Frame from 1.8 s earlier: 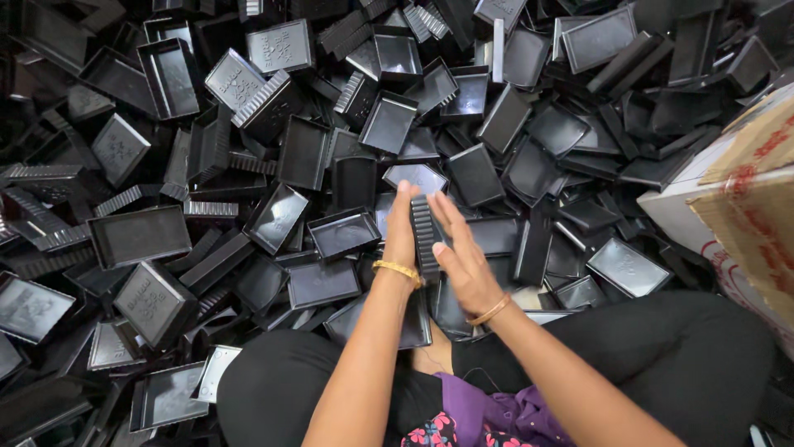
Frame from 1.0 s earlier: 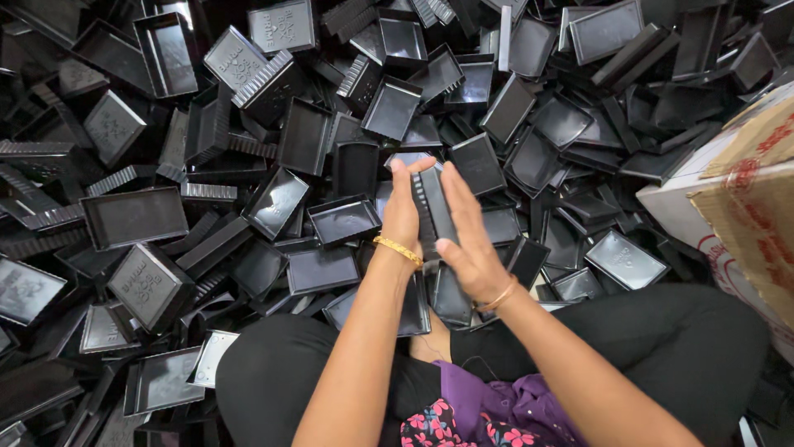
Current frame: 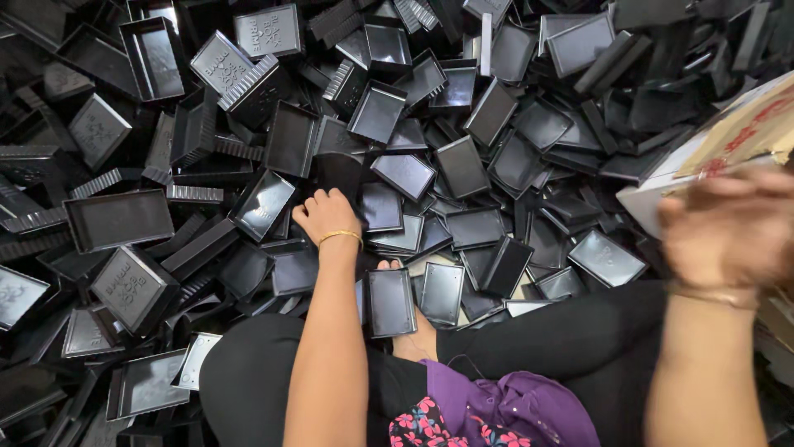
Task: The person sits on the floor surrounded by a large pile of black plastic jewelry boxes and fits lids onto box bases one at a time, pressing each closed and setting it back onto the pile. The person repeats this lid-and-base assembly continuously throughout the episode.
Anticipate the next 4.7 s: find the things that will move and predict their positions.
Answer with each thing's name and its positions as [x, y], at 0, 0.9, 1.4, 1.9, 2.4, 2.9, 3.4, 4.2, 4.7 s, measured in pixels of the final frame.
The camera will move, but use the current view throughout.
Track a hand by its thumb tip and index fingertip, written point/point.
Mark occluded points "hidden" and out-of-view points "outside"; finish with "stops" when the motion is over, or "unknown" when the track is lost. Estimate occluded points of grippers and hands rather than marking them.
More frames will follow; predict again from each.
black ribbed plastic box base: [325, 223] [402, 208] [404, 206] [403, 221] hidden hidden hidden hidden hidden
black plastic box lid: hidden [438, 196] [420, 203] [412, 210] hidden hidden hidden hidden hidden
black ribbed plastic box base: [376, 112] [376, 112] [376, 112] [376, 112] [390, 112] [392, 170] [383, 166] [431, 223] hidden
black plastic box lid: hidden hidden hidden hidden hidden hidden [458, 178] [443, 214] hidden
left hand: [340, 194]/[337, 188] [366, 161]/[399, 151] [377, 166]/[411, 156] [361, 155]/[378, 181] [408, 143]/[387, 112] [412, 144]/[376, 113] [345, 113]/[377, 117] [415, 157]/[421, 183] [298, 78]/[250, 55]
right hand: [779, 175]/[750, 173] [426, 231]/[454, 203] [415, 238]/[435, 190] [417, 244]/[432, 227] [659, 135]/[643, 127] [472, 179]/[492, 149] [445, 201]/[475, 151] [452, 223]/[434, 230] [714, 147]/[686, 140]

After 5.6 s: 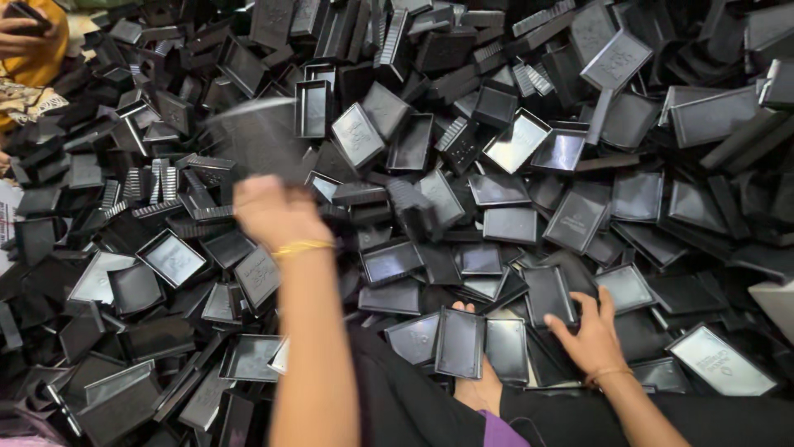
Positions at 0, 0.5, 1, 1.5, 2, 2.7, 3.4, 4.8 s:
black ribbed plastic box base: [263, 147] [431, 151] [463, 265] [469, 263] [464, 283] hidden hidden hidden
black plastic box lid: [550, 296] [588, 289] [486, 262] [483, 262] [474, 275] hidden hidden hidden
black ribbed plastic box base: [438, 199] [438, 199] [438, 199] [438, 199] [438, 199] [434, 201] [450, 256] [479, 259]
black plastic box lid: hidden hidden hidden hidden hidden hidden [570, 257] [490, 260]
left hand: [263, 179]/[261, 168] [367, 166]/[366, 136] [461, 217]/[484, 213] [455, 219]/[481, 219] [445, 218]/[456, 242] [443, 209]/[416, 174] [416, 201]/[440, 196] [465, 212]/[487, 211]
right hand: [547, 318]/[574, 288] [596, 300]/[600, 291] [486, 297]/[508, 269] [465, 294]/[488, 253] [481, 297]/[474, 287] [721, 254]/[686, 240] [543, 283]/[584, 243] [479, 275]/[503, 234]

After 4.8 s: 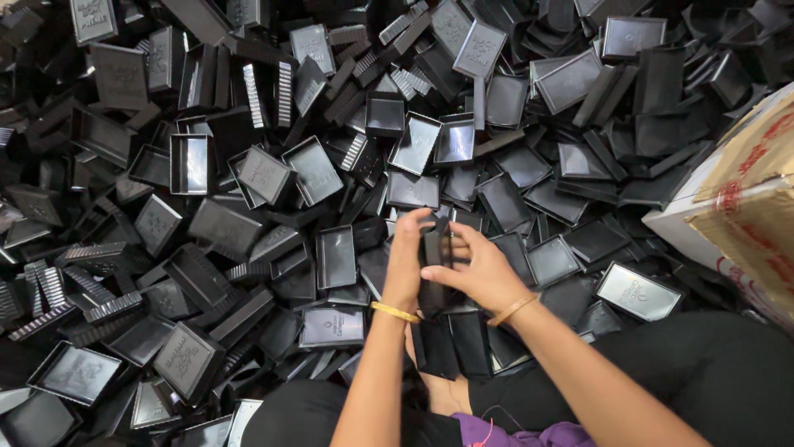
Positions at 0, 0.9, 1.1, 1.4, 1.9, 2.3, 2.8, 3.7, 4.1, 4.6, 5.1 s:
black ribbed plastic box base: [428, 261] [423, 278] [596, 169] hidden hidden hidden hidden hidden hidden hidden hidden
black plastic box lid: [439, 258] [431, 267] [602, 163] hidden hidden hidden hidden hidden hidden hidden hidden
black ribbed plastic box base: hidden [421, 234] [421, 234] [420, 245] [362, 219] [405, 229] [408, 240] hidden hidden hidden hidden
black plastic box lid: hidden hidden hidden hidden [459, 229] [419, 222] [418, 240] hidden hidden hidden hidden
black ribbed plastic box base: hidden hidden hidden hidden hidden hidden hidden [495, 258] [422, 242] [425, 255] [420, 278]
black plastic box lid: hidden hidden hidden hidden hidden hidden hidden hidden [502, 222] [440, 249] [427, 264]
left hand: [401, 220]/[422, 212] [386, 221]/[397, 236] [396, 227]/[392, 221] [401, 239]/[393, 217] [347, 229]/[351, 197] [382, 217]/[402, 198] [390, 219]/[402, 203] [479, 242]/[478, 220] [416, 234]/[411, 201] [397, 225]/[419, 208] [381, 227]/[388, 241]
right hand: [433, 276]/[444, 229] [434, 296]/[444, 281] [611, 223]/[589, 213] [500, 259]/[491, 232] [440, 249]/[478, 208] [418, 252]/[430, 204] [423, 264]/[423, 229] [546, 228]/[549, 218] [495, 244]/[502, 243] [420, 285]/[448, 233] [439, 291]/[445, 270]

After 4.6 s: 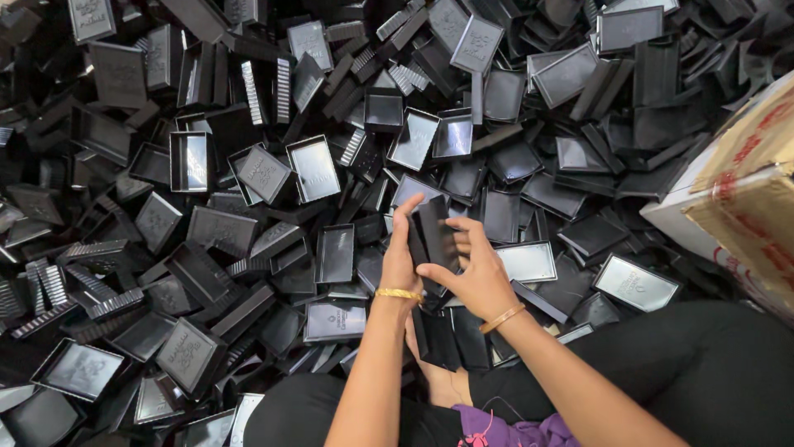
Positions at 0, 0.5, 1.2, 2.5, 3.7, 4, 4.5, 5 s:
black ribbed plastic box base: [424, 246] [420, 269] hidden hidden hidden hidden hidden hidden
black plastic box lid: [439, 238] [427, 255] hidden hidden hidden hidden hidden hidden
black ribbed plastic box base: hidden hidden hidden [421, 253] [407, 254] [396, 247] [400, 237] [403, 250]
black plastic box lid: hidden hidden hidden [447, 242] [414, 250] [442, 245] [426, 236] [413, 246]
left hand: [397, 216]/[418, 200] [381, 219]/[389, 234] [326, 193]/[323, 185] [391, 211]/[422, 211] [384, 214]/[406, 219] [367, 199]/[402, 199] [359, 200]/[401, 191] [370, 202]/[403, 207]
right hand: [420, 274]/[447, 223] [439, 281]/[444, 260] [589, 233]/[580, 189] [447, 249]/[457, 217] [420, 280]/[423, 246] [445, 274]/[451, 233] [429, 275]/[441, 228] [425, 282]/[419, 247]

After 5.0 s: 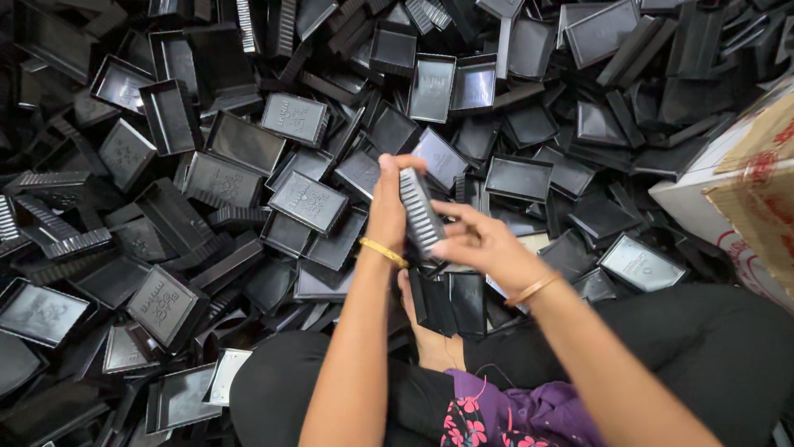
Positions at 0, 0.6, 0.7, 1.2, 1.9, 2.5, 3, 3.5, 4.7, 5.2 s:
black ribbed plastic box base: [418, 214] [538, 167] [789, 140] hidden hidden hidden hidden hidden hidden hidden
black plastic box lid: [429, 210] [546, 161] outside hidden hidden hidden hidden hidden hidden hidden
black ribbed plastic box base: hidden hidden hidden [404, 193] [432, 215] [450, 241] hidden hidden hidden hidden
black plastic box lid: hidden hidden hidden [508, 175] [448, 213] [460, 231] hidden hidden hidden hidden
black ribbed plastic box base: hidden hidden hidden hidden [365, 212] [365, 212] [363, 214] [437, 180] [437, 230] hidden
black plastic box lid: hidden hidden hidden hidden hidden hidden hidden [553, 182] [445, 217] hidden
left hand: [387, 157]/[420, 166] [405, 167]/[394, 166] [402, 180]/[378, 161] [418, 196]/[397, 186] [421, 174]/[446, 177] [423, 176]/[430, 200] [409, 225]/[395, 218] [412, 174]/[404, 142] [383, 165]/[411, 189] [492, 264]/[488, 261]
right hand: [441, 250]/[434, 212] [578, 200]/[586, 207] [754, 175]/[733, 172] [502, 202]/[485, 158] [458, 250]/[468, 223] [471, 260]/[469, 241] outside/[747, 147] [540, 182]/[560, 150] [469, 253]/[479, 235] [554, 171]/[563, 156]

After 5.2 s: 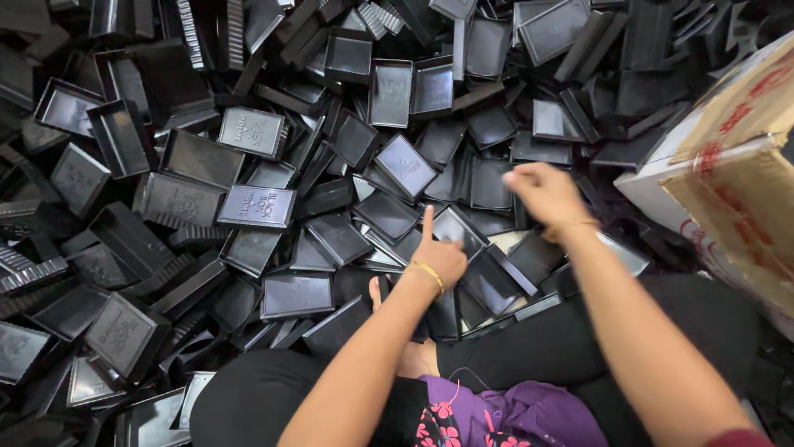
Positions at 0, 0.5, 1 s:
black ribbed plastic box base: [455, 233] [368, 225] [398, 246]
black plastic box lid: hidden [478, 217] [427, 237]
left hand: [458, 266]/[454, 263] [351, 197]/[368, 180] [389, 205]/[416, 201]
right hand: [506, 171]/[516, 156] [477, 216]/[479, 204] [434, 250]/[438, 212]

